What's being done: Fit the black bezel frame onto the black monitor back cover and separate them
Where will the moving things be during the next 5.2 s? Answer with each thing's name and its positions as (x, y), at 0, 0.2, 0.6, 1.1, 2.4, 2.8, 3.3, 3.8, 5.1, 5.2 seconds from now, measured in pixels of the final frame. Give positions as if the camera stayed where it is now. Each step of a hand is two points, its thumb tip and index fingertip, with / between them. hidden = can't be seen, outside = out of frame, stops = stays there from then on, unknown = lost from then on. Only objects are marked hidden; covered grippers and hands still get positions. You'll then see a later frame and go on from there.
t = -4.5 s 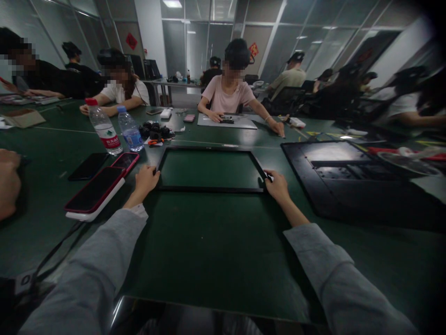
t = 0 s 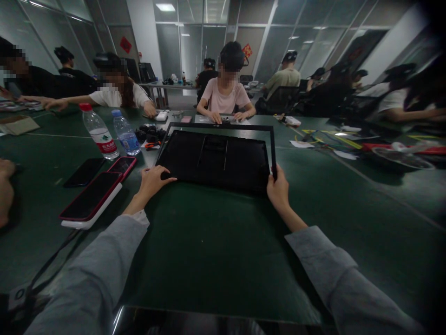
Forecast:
black bezel frame: (217, 154) (216, 159) (216, 162) (218, 161) (211, 160) stops
left hand: (188, 179)/(183, 176) (189, 179)/(183, 176) (182, 171)/(177, 166) (175, 172)/(174, 174) (169, 170)/(166, 171) stops
right hand: (282, 174)/(286, 163) (280, 176)/(283, 166) (286, 178)/(286, 170) (289, 176)/(290, 170) (277, 176)/(282, 166) (280, 176)/(282, 166) (277, 174)/(279, 165) (278, 171)/(280, 165) (267, 175)/(279, 161) (262, 177)/(273, 161)

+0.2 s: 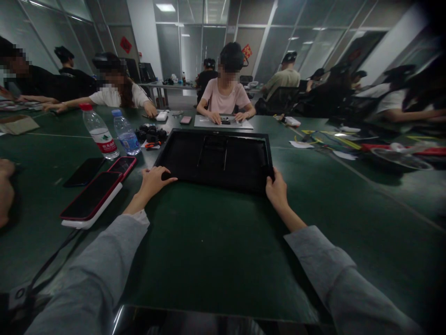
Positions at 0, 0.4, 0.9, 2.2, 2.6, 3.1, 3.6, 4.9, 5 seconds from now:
left hand: (189, 179)/(183, 176) (182, 171)/(178, 166) (175, 172)/(174, 174) (169, 170)/(166, 171) stops
right hand: (280, 176)/(283, 166) (285, 178)/(286, 170) (289, 177)/(290, 171) (277, 176)/(282, 166) (280, 176)/(282, 167) (277, 174)/(279, 165) (278, 172)/(280, 165) (267, 176)/(279, 161) (262, 177)/(273, 162)

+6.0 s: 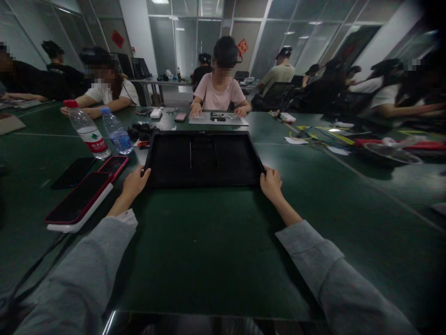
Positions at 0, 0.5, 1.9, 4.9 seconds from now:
black bezel frame: (203, 158) (203, 158) (206, 164) (286, 137)
black monitor back cover: (203, 159) (203, 159) (206, 164) (317, 161)
right hand: (275, 175)/(276, 168) (276, 175)/(275, 168) (277, 180)/(278, 168) (318, 168)/(352, 149)

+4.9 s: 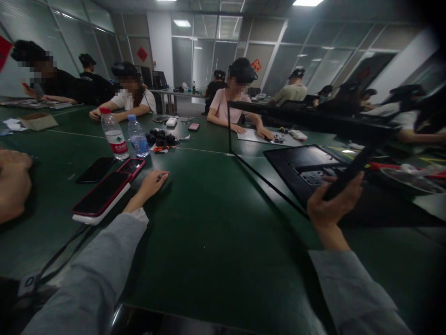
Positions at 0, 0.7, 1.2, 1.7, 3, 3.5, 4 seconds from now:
black bezel frame: (300, 154) (218, 158) (214, 177) (213, 178) (230, 149) (227, 133) (228, 136)
black monitor back cover: (328, 181) (328, 181) (328, 181) (328, 181) (328, 181) (295, 173) (272, 167)
left hand: (180, 176)/(182, 174) (172, 165)/(172, 166) (175, 178)/(172, 176) (185, 179)/(180, 169) (195, 178)/(188, 176) (191, 174)/(184, 173) (190, 175)/(183, 173)
right hand: (332, 186)/(368, 171) (284, 186)/(296, 173) (280, 191)/(280, 187) (281, 193)/(279, 183) unknown

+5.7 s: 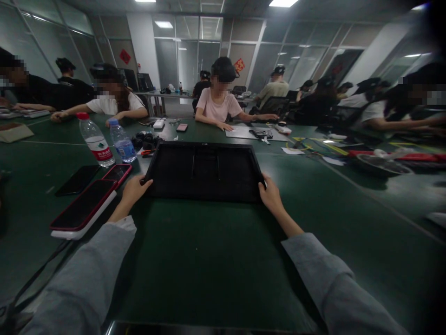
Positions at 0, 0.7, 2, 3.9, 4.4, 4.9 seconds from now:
black bezel frame: (205, 171) (207, 170) (206, 171) (322, 173) (290, 161) (257, 148)
black monitor back cover: (205, 171) (205, 171) (206, 170) (320, 173) stops
right hand: (271, 183)/(272, 174) (274, 183)/(274, 174) (274, 188)/(277, 174) (353, 194)/(383, 177) unknown

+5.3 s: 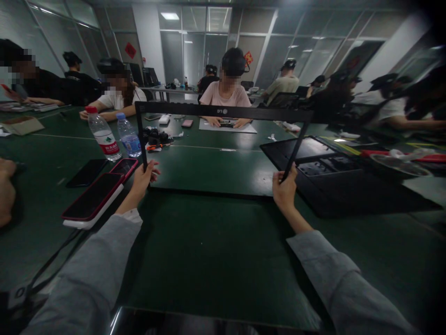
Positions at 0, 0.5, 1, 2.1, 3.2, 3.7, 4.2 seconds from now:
black bezel frame: (219, 152) (210, 174) (209, 178) stops
left hand: (168, 160)/(170, 165) (169, 177)/(166, 178) stops
right hand: (288, 174)/(304, 163) (278, 183)/(278, 178) stops

